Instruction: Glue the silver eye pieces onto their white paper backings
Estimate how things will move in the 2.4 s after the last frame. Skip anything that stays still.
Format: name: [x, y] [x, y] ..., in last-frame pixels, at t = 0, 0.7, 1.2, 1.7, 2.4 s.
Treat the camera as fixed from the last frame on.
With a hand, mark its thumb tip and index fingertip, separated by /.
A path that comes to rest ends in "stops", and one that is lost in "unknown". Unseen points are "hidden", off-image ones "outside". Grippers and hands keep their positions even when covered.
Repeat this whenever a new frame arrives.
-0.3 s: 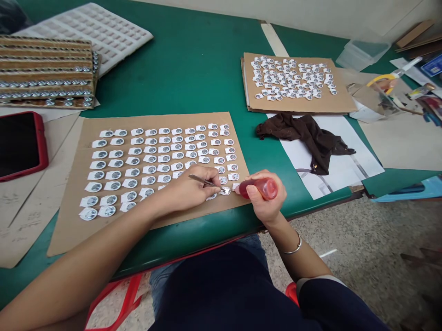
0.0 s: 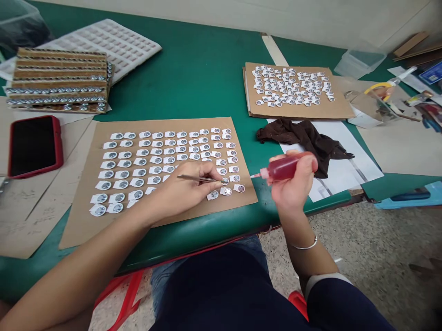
red glue squeeze bottle: [285, 168] [236, 157] [232, 160] [220, 175] [217, 177]
metal tweezers: [201, 179] [200, 226] [205, 228] [222, 233] [222, 231]
left hand: [219, 185]/[218, 186] [207, 217]/[214, 212] [207, 217]/[215, 214] [218, 216]/[222, 224] [219, 214]/[223, 226]
right hand: [302, 158]/[286, 155] [231, 149]/[233, 150] [222, 158]/[229, 154] [205, 182]/[213, 170] [201, 185]/[210, 172]

